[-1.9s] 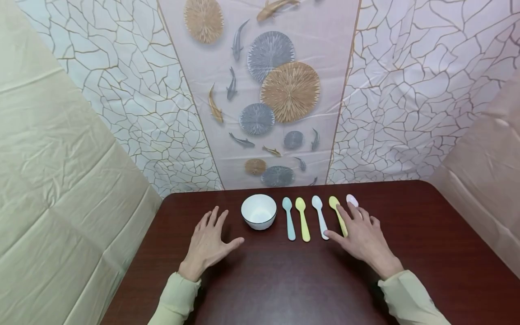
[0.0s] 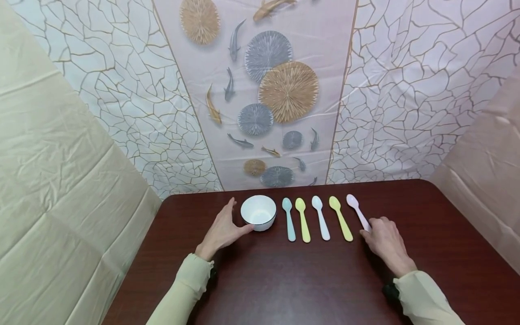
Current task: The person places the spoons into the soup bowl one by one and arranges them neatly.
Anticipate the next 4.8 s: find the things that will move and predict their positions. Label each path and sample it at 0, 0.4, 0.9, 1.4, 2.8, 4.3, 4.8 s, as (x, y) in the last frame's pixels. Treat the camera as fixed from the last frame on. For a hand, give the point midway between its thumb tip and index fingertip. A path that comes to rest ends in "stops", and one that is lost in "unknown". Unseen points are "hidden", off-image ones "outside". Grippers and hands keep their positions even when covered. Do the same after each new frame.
pink plastic spoon: (360, 214) (360, 214) (361, 213) (357, 213) (340, 201) (300, 209) (293, 210)
left hand: (249, 209) (261, 205) (263, 207) stops
right hand: (369, 231) (369, 232) (371, 232) (370, 230) (362, 208) (330, 210) (323, 211)

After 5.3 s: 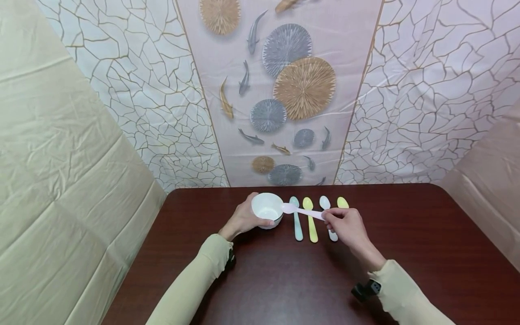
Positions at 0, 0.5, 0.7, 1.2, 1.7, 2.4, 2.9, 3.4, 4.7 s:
pink plastic spoon: (306, 212) (300, 214) (296, 213) (290, 213) (285, 213) (280, 215) (277, 214) (274, 215) (273, 218)
right hand: (326, 213) (320, 213) (317, 213) (311, 210) (304, 208) (297, 208) (294, 208) (291, 213) (298, 217)

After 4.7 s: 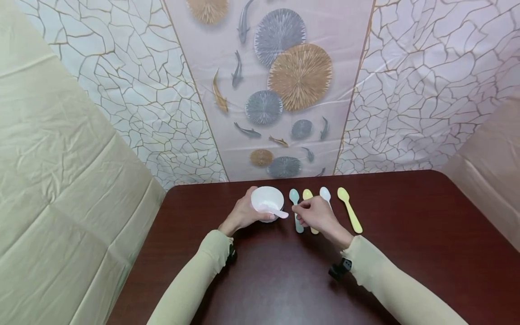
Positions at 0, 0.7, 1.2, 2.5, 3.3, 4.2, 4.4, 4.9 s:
right hand: (298, 209) (315, 208) (332, 206) (350, 212) (351, 220) (358, 223) stops

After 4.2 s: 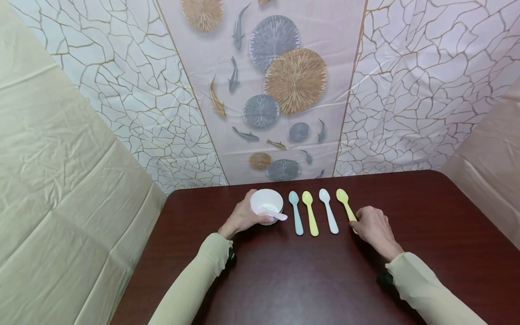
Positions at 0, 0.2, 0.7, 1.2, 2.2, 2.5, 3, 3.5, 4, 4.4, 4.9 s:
right hand: (357, 224) (357, 225) (358, 224) (359, 224) (359, 222) (360, 221) (359, 222) (358, 221) (356, 220) (354, 218) (351, 216)

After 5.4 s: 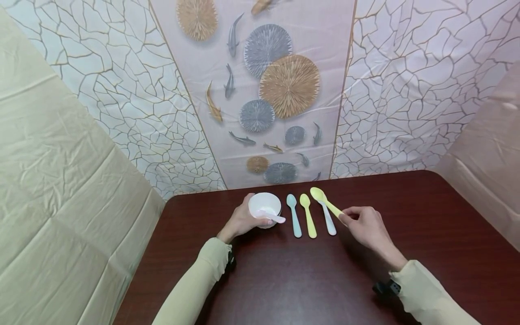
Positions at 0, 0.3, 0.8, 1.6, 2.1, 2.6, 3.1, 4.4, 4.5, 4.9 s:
yellow plastic spoon: (330, 206) (325, 205) (315, 205) (295, 202) (289, 202) (282, 206) (278, 209) (271, 212) stops
right hand: (344, 214) (341, 212) (334, 209) (314, 201) (307, 202) (299, 204) (295, 207) (286, 210) (286, 210) (289, 207)

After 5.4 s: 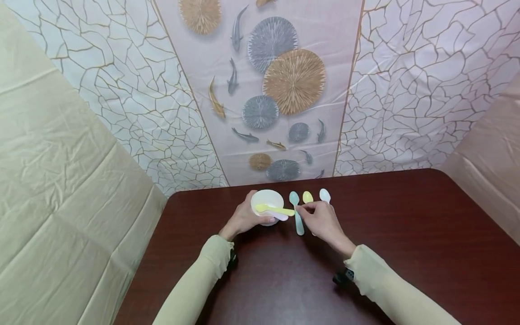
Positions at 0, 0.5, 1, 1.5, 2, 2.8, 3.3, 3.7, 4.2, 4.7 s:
white plastic spoon: (327, 200) (327, 200) (327, 200) (327, 200) (327, 200) (338, 209) stops
right hand: (301, 207) (312, 208) (322, 211) (328, 214) (333, 218) (335, 224) stops

